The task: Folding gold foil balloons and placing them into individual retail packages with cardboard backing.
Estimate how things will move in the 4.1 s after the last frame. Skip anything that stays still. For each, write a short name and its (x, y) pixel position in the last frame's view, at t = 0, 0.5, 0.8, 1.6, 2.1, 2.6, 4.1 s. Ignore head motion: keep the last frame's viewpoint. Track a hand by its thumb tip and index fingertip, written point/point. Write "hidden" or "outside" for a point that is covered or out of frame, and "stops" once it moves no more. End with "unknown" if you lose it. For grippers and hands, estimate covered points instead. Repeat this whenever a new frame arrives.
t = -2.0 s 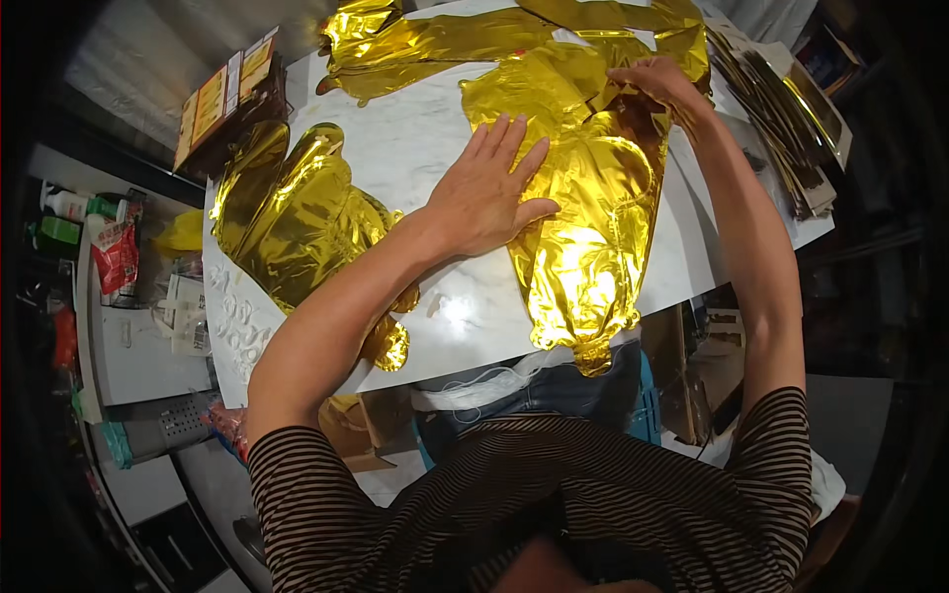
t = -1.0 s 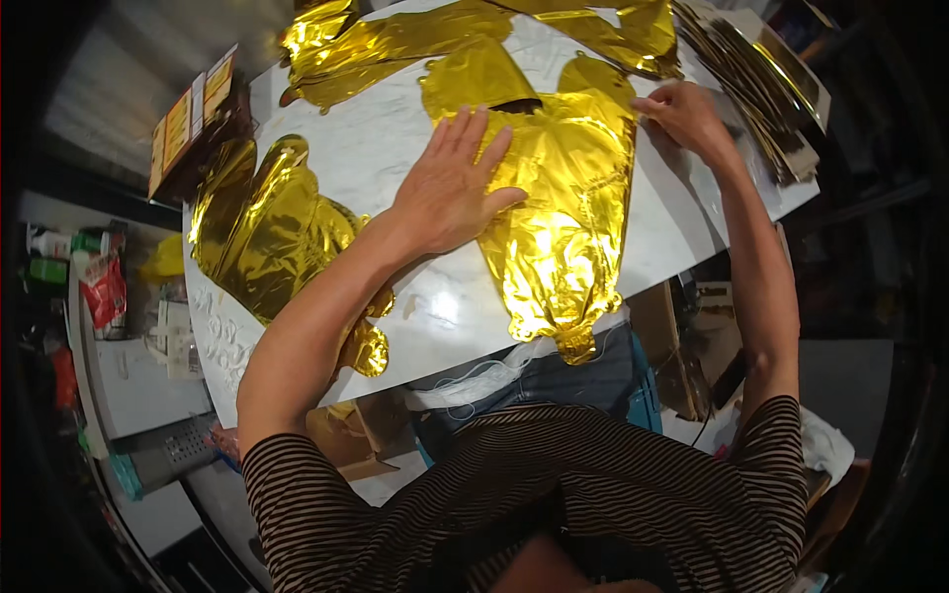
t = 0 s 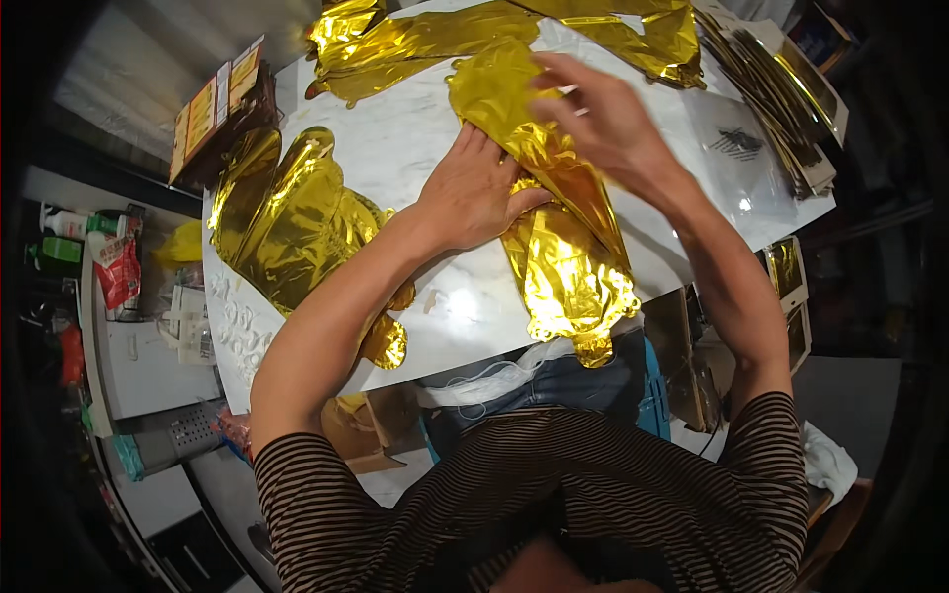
gold foil balloon: (549, 190) (554, 186) (550, 190) (552, 205) (553, 218) (554, 207) (523, 200)
left hand: (546, 196)/(537, 135) (545, 197)/(539, 131) (540, 197)/(534, 132) (520, 198)/(538, 136) (526, 219)/(547, 159) (526, 221)/(549, 163) (456, 114)/(435, 122)
right hand: (538, 108)/(533, 67) (581, 163)/(563, 121) (561, 168)/(543, 121) (550, 163)/(542, 119) (607, 201)/(573, 168) (650, 305)/(634, 248) (532, 189)/(537, 128)

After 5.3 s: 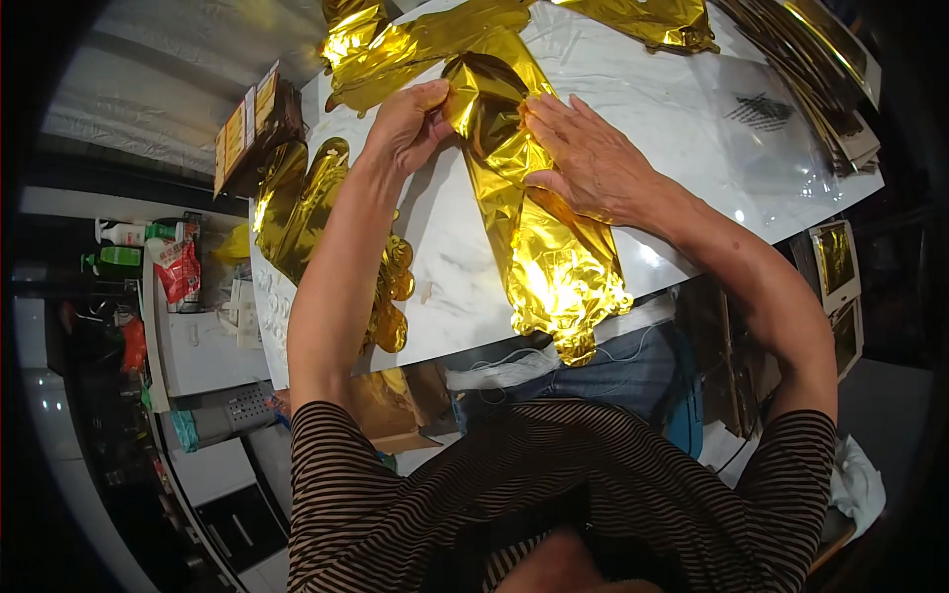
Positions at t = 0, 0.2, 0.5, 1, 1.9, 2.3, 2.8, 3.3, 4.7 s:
gold foil balloon: (531, 190) (526, 185) (524, 187) (522, 191) (529, 194) (531, 193) (530, 191) (544, 195) (503, 97)
left hand: (447, 75)/(453, 83) (453, 60)/(453, 70) (455, 58)/(463, 63) (442, 93)/(451, 97) (507, 86)/(487, 69) (472, 94)/(463, 59) (490, 208)/(496, 157) (493, 200)/(505, 159) (480, 155)/(463, 120)
right hand: (528, 178)/(534, 116) (528, 179)/(532, 117) (526, 181)/(531, 118) (526, 179)/(530, 116) (524, 180)/(531, 115) (525, 180)/(515, 127) (536, 175)/(522, 134) (653, 205)/(620, 194) (546, 91)/(582, 112)

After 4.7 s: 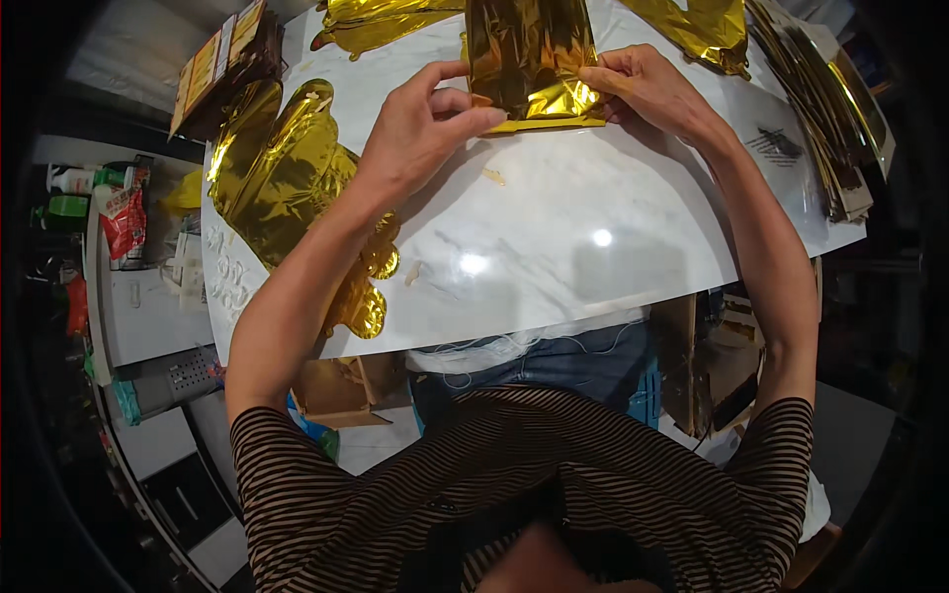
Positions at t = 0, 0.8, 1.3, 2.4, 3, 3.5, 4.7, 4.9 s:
gold foil balloon: (531, 67) (526, 72) (529, 80) (524, 85) (518, 89) stops
left hand: (496, 124)/(477, 81) (485, 121)/(465, 111) (486, 142)/(466, 128) (486, 84)/(433, 66) (474, 95)/(438, 62) (467, 98)/(431, 61) (474, 104)/(428, 64) (454, 103)/(421, 54)
right hand: (578, 71)/(609, 101) (582, 82)/(596, 107) (591, 106)/(602, 114) (581, 97)/(599, 105) (588, 125)/(593, 102) (590, 122)/(591, 87) (561, 82)/(571, 79) (561, 80)/(569, 76)

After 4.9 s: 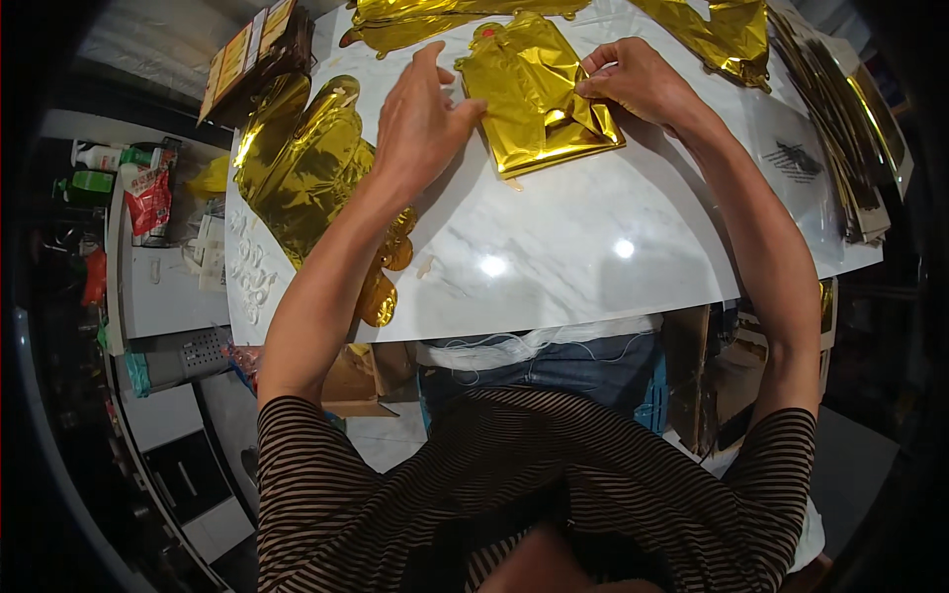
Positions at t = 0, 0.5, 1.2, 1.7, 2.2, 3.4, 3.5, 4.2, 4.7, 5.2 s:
left hand: (475, 105)/(445, 56) (482, 179)/(477, 176) (515, 174)/(495, 198) (489, 140)/(471, 143) (493, 135)/(471, 141) (552, 144)/(553, 77) (555, 142)/(563, 79) (549, 149)/(555, 79) (552, 156)/(563, 90) (557, 165)/(566, 97)
right hand: (581, 87)/(590, 83) (581, 86)/(592, 87) (578, 86)/(587, 87) (584, 89)/(594, 90) (590, 86)/(595, 82) (598, 128)/(608, 111) (608, 137)/(616, 120) (649, 127)/(594, 97) (649, 136)/(592, 104) (641, 156)/(603, 131)

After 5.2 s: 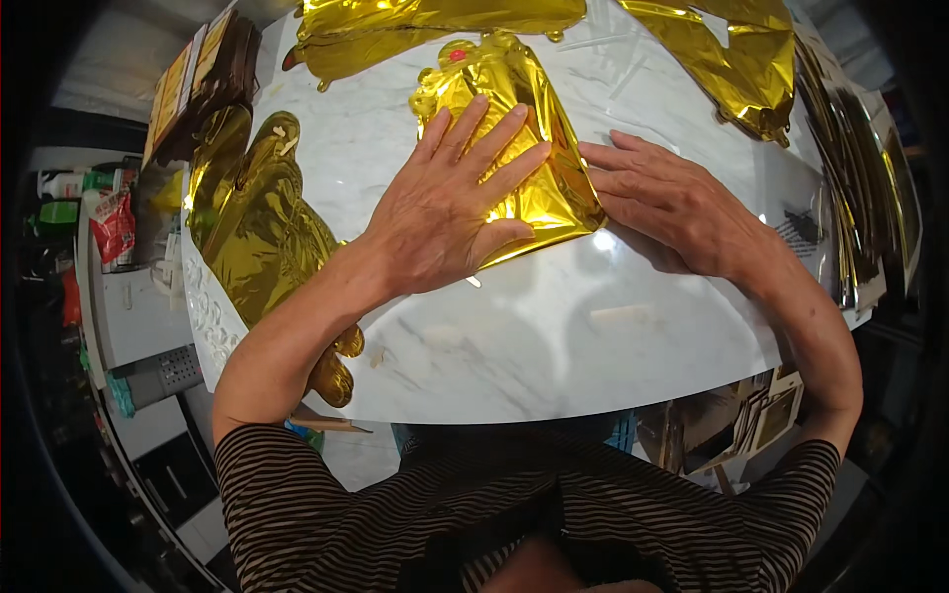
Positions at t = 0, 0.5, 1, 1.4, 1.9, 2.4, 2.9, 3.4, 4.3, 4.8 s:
right hand: (627, 222)/(585, 195) (625, 196)/(583, 174) (547, 115)/(585, 139) (560, 119)/(580, 133) (659, 201)/(620, 155) (593, 241)/(578, 173) (603, 256)/(582, 185) (587, 316)/(571, 205) (577, 84)/(563, 61) (542, 87)/(592, 96)

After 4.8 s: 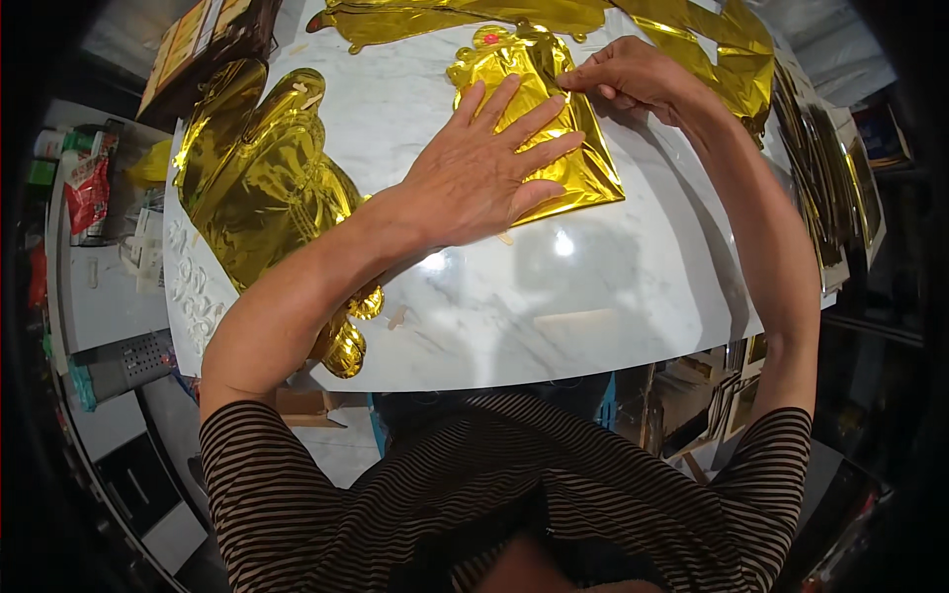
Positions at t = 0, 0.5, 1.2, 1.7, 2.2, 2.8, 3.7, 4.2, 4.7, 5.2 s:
gold foil balloon: (537, 127) (534, 127) (538, 83) (555, 89) (567, 166) (530, 302) (533, 259) stops
left hand: (554, 189)/(578, 137) (553, 190)/(578, 136) (481, 67)/(458, 81) (497, 57)/(477, 69) (428, 148)/(466, 128) (456, 332)/(468, 328) (494, 293)/(455, 303) (535, 399)/(546, 341) (550, 389)/(563, 286) (546, 391)/(567, 288)
right hand: (562, 80)/(605, 93) (554, 90)/(589, 97) (587, 64)/(600, 75) (613, 61)/(625, 78) (682, 160)/(681, 159) (610, 310)/(603, 305) (594, 274)/(617, 283) (592, 273)/(610, 280) (595, 274)/(615, 282) (603, 299)/(620, 296)

